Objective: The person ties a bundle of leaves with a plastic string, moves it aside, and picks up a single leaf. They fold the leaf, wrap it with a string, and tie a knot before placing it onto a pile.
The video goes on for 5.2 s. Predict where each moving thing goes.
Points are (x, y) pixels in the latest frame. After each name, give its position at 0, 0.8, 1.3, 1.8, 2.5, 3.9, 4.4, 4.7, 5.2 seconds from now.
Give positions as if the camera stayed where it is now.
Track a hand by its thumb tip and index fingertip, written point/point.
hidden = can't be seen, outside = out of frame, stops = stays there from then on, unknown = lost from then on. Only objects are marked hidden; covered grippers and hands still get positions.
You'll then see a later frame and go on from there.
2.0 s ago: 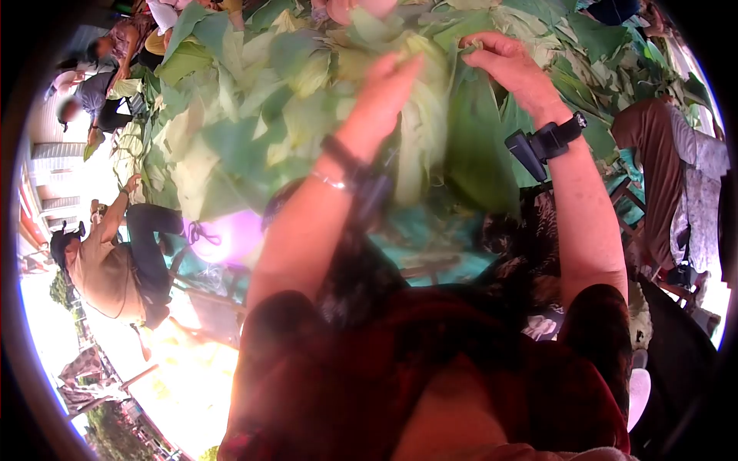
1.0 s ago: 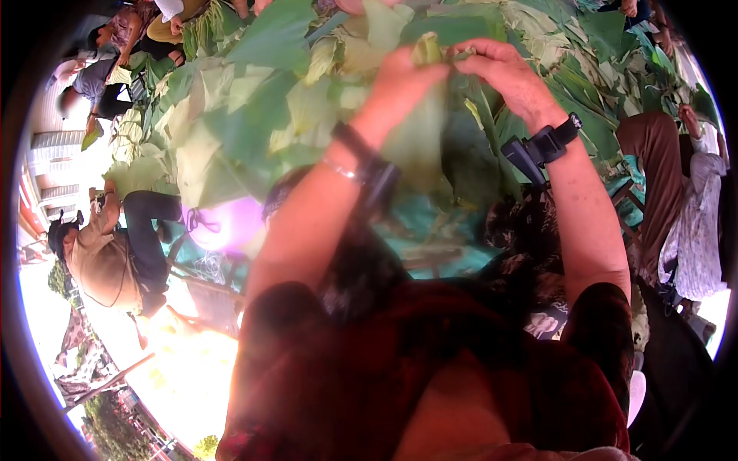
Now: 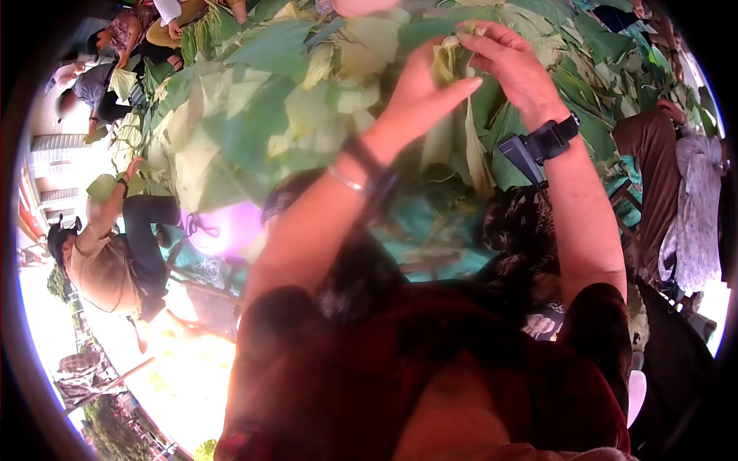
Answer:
bundle of folded green lotus leaves: (453, 121) (452, 125) (440, 123) (454, 130) (456, 129) (433, 147) (448, 144) (455, 131) (443, 146)
left hand: (471, 77)/(458, 44) (454, 68)/(452, 59) (448, 62)/(446, 53) (453, 91)/(462, 67) (447, 72)/(450, 56) (434, 100)/(422, 50) (452, 107)/(437, 53) (445, 93)/(420, 51) (442, 105)/(440, 68)
right hand: (470, 36)/(460, 26) (465, 57)/(450, 50) (455, 52)/(444, 43) (448, 64)/(451, 42) (450, 68)/(443, 48) (426, 85)/(422, 50) (446, 84)/(432, 46) (465, 64)/(450, 37) (473, 82)/(443, 52)

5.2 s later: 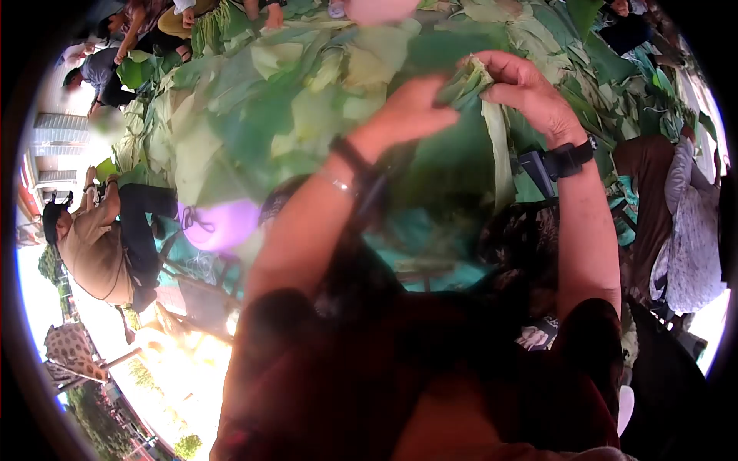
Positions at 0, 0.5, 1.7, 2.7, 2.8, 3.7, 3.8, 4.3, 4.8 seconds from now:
bundle of folded green lotus leaves: (455, 156) (456, 141) (448, 141) (449, 145) (450, 145) (476, 140) (480, 137) (436, 108) (459, 129)
left hand: (458, 116)/(457, 80) (447, 91)/(456, 84) (448, 78)/(456, 83) (451, 76)/(465, 77) (463, 84)/(472, 79) (471, 127)/(475, 103) (468, 117)/(468, 97) (398, 73)/(394, 57) (437, 103)/(419, 82)
right hand: (490, 96)/(464, 65) (484, 80)/(478, 55) (486, 76)/(481, 57) (485, 79)/(482, 61) (481, 80)/(477, 59) (493, 88)/(487, 78) (500, 88)/(495, 75) (570, 67)/(568, 61) (572, 240)/(574, 240)

